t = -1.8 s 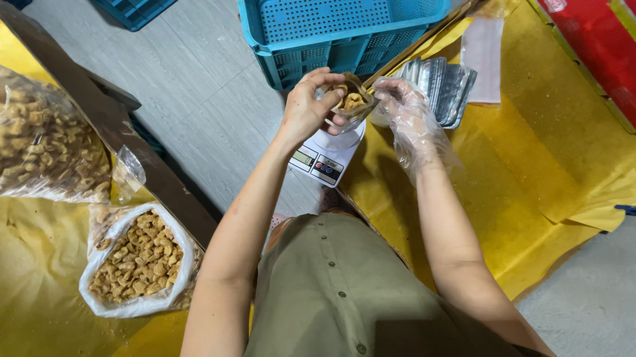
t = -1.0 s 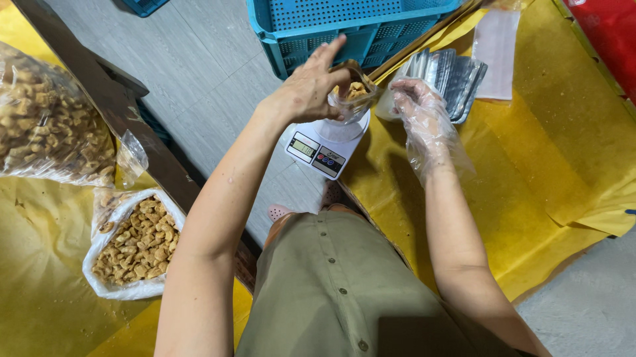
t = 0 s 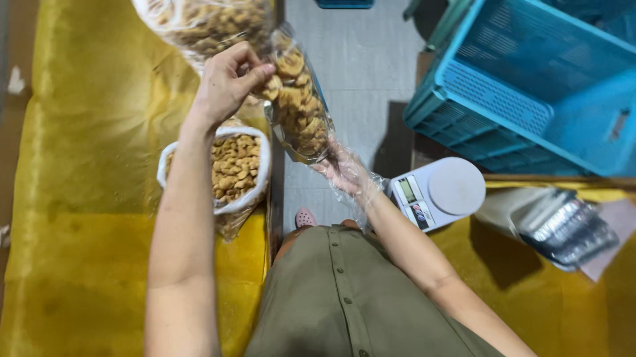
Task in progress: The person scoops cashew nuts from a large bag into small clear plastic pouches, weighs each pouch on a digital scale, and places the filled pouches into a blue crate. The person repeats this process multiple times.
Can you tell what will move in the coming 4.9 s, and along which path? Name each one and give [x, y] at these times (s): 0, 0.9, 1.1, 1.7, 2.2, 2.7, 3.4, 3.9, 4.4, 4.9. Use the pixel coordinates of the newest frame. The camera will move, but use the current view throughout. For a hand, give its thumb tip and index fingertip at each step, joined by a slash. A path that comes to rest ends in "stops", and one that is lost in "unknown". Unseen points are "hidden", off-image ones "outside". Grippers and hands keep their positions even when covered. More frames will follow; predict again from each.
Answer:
clear pouch filled with nuts: [297, 99] [294, 214] [298, 222] [302, 217] [321, 212] [378, 193] [534, 72] [491, 136] [494, 142] hidden
left hand: [272, 68]/[256, 74] [275, 176]/[286, 158] [280, 186]/[281, 178] [292, 169]/[285, 153] [315, 155]/[315, 154] [366, 139]/[357, 122] [527, 74]/[540, 55] [486, 139]/[506, 119] [501, 132]/[495, 129] [424, 94]/[421, 114]
right hand: [334, 135]/[315, 133] [293, 161]/[295, 160] [293, 171]/[290, 167] [313, 158]/[316, 161] [340, 157]/[334, 157] [413, 147]/[411, 156] [565, 70]/[556, 63] [515, 129]/[510, 127] [523, 135]/[515, 131] [472, 82]/[469, 79]

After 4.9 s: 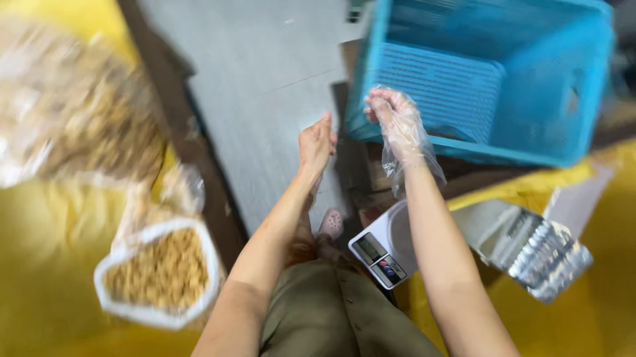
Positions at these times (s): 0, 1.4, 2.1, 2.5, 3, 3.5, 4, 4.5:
single golden nut piece: hidden [147, 226] [101, 257] [93, 242] [75, 230] [55, 227] [52, 231] [49, 229]
left hand: [328, 119]/[332, 140] [146, 228]/[146, 220] [111, 254]/[110, 247] [99, 244]/[99, 236] [68, 238]/[68, 227] [65, 227]/[56, 222] [57, 234]/[53, 225] [48, 238]/[38, 230]
right hand: [374, 103]/[371, 97] [141, 227]/[143, 222] [89, 266]/[94, 258] [81, 245]/[90, 240] [57, 227]/[65, 224] [47, 229]/[56, 222] [34, 235]/[48, 228] [33, 221]/[43, 217]

